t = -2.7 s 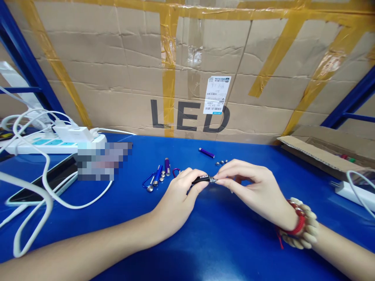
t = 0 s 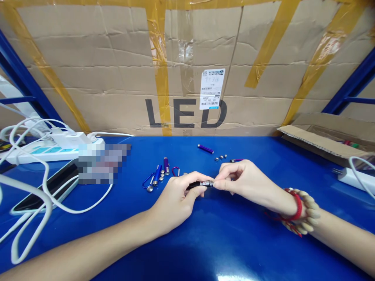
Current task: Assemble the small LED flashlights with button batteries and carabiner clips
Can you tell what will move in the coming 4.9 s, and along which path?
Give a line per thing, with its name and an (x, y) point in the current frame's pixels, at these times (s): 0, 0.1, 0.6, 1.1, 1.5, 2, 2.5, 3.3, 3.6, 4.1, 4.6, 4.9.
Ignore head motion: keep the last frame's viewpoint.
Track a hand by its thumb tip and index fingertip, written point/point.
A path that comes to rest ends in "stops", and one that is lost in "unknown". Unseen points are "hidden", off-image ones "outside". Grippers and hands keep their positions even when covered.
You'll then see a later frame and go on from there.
left hand: (202, 186)/(217, 186) (203, 186)/(214, 189) (206, 186)/(205, 187) (209, 191)/(208, 194) (206, 186)/(208, 193) (207, 184)/(218, 178) (205, 184)/(213, 185) (205, 189)/(208, 195) (208, 187)/(222, 187) (205, 181)/(216, 176) (204, 183)/(210, 186) (206, 188)/(205, 193)
right hand: (209, 185)/(216, 189) (209, 185)/(217, 191) (212, 181)/(223, 189) (212, 189)/(219, 198) (212, 176)/(229, 207) (211, 179)/(221, 188) (212, 181)/(214, 182) (207, 188)/(219, 195) (208, 187)/(218, 197) (209, 181)/(214, 179) (211, 180)/(213, 181) (211, 185)/(214, 187)

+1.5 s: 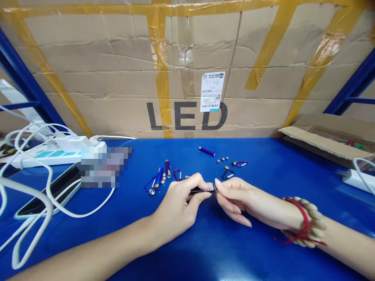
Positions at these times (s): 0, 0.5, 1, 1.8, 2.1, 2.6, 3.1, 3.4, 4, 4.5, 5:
black flashlight body: (201, 190) (201, 186) (199, 187) (199, 191) (202, 190) (199, 184) (199, 187) (201, 192) (200, 186) (197, 181) (201, 189)
small metal flashlight end cap: (215, 187) (213, 183) (214, 185) (212, 190) (215, 189) (213, 181) (214, 183) (216, 190) (213, 183) (210, 176) (216, 188)
left hand: (208, 190)/(210, 196) (209, 187)/(220, 181) (207, 188)/(215, 188) (207, 192)/(210, 199) (210, 191)/(224, 191) (207, 184)/(217, 179) (206, 187)/(212, 189) (208, 192)/(207, 196) (209, 187)/(222, 185) (206, 180)/(212, 178) (211, 189)/(219, 196)
right hand: (213, 180)/(232, 211) (212, 182)/(223, 191) (214, 185)/(216, 186) (209, 192)/(221, 198) (210, 190)/(221, 200) (211, 184)/(216, 182) (213, 184)/(215, 184) (213, 188)/(216, 190) (212, 182)/(230, 196) (216, 183)/(212, 177) (221, 188)/(217, 188)

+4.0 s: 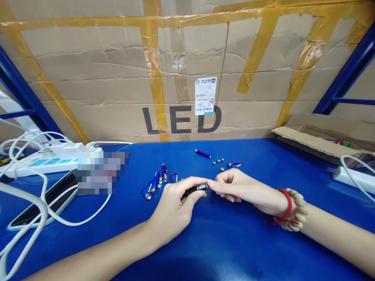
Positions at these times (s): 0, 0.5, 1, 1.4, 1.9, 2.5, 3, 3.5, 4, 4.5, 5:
black flashlight body: (195, 189) (192, 183) (196, 192) (199, 197) (196, 196) (200, 195) (204, 200) (202, 198) (200, 197) stops
small metal flashlight end cap: (207, 185) (204, 178) (209, 190) (212, 195) (209, 194) (213, 193) (215, 201) (209, 197) (210, 194) stops
left hand: (204, 190)/(216, 187) (200, 182)/(207, 180) (206, 191)/(214, 198) (206, 196)/(208, 205) (204, 196)/(203, 201) (207, 196)/(214, 201) (208, 198)/(215, 210) (205, 199)/(213, 212) (206, 196)/(221, 199) (205, 193)/(212, 197) (205, 195)/(211, 201)
right hand: (206, 184)/(224, 198) (210, 185)/(206, 179) (214, 189)/(211, 190) (210, 198)/(213, 196) (205, 198)/(210, 198) (212, 200)/(215, 196) (212, 203)/(217, 206) (206, 196)/(220, 220) (204, 193)/(218, 220) (211, 195)/(209, 188) (210, 197)/(213, 192)

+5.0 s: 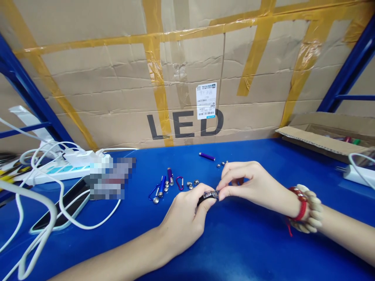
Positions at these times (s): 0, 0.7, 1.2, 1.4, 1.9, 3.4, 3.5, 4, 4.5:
black flashlight body: (206, 197) (209, 206) (212, 208) (212, 208) (210, 202) (214, 202) (214, 203) (213, 204) (211, 202)
small metal flashlight end cap: (217, 194) (221, 206) (222, 208) (222, 208) (221, 201) (224, 201) (225, 203) (223, 204) (216, 202)
left hand: (211, 197)/(218, 203) (215, 208)/(215, 212) (216, 209)/(215, 219) (215, 207)/(218, 218) (215, 204)/(218, 210) (216, 201)/(225, 210) (217, 204)/(227, 212) (215, 203)/(225, 212) (210, 202)/(219, 212)
right hand: (216, 199)/(219, 195) (217, 210)/(221, 206) (219, 211)/(222, 211) (219, 211)/(222, 214) (218, 203)/(223, 210) (223, 209)/(226, 200) (224, 213)/(229, 203) (219, 206)/(225, 212) (213, 203)/(225, 219)

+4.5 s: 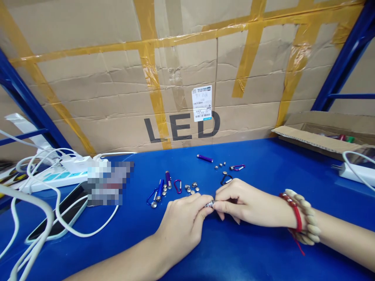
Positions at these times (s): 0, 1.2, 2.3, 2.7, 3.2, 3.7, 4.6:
black flashlight body: (208, 205) (178, 167) (187, 191) (187, 189) (189, 191) (187, 189) (192, 189)
small metal flashlight end cap: (213, 205) (178, 212) hidden hidden (214, 199) (211, 194) (212, 175)
left hand: (208, 204)/(217, 215) (182, 165)/(187, 174) (206, 192)/(198, 193) (210, 190)/(192, 190) (215, 190)/(195, 192) (214, 188)/(193, 191) (195, 183)/(201, 195)
right hand: (210, 206)/(223, 222) (211, 185)/(233, 195) (214, 190)/(206, 188) (215, 195)/(208, 192) (214, 205)/(206, 199) (213, 201)/(207, 194) (212, 173)/(211, 176)

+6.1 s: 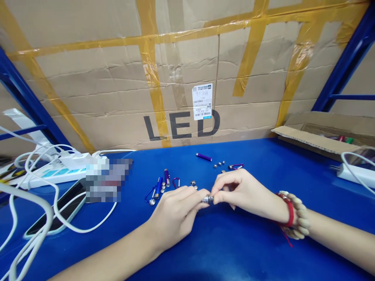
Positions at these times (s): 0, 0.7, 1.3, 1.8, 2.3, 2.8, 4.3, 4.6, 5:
black flashlight body: (204, 200) (198, 193) (196, 192) (200, 198) (201, 201) (200, 200) (201, 200) (199, 196) (195, 193)
small metal flashlight end cap: (211, 200) (207, 189) (208, 186) (211, 195) (211, 200) (210, 198) (210, 197) (208, 192) (207, 188)
left hand: (203, 201)/(212, 201) (204, 192)/(216, 185) (203, 190)/(213, 193) (206, 197)/(218, 202) (207, 201)/(220, 204) (206, 202)/(213, 201) (205, 202)/(215, 196) (205, 197)/(217, 193) (205, 192)/(211, 193)
right hand: (207, 200)/(212, 202) (205, 192)/(214, 195) (212, 187)/(208, 184) (218, 186)/(213, 192) (219, 189)/(216, 197) (207, 198)/(213, 199) (208, 200)/(222, 204) (207, 195)/(219, 199) (209, 189)/(208, 182)

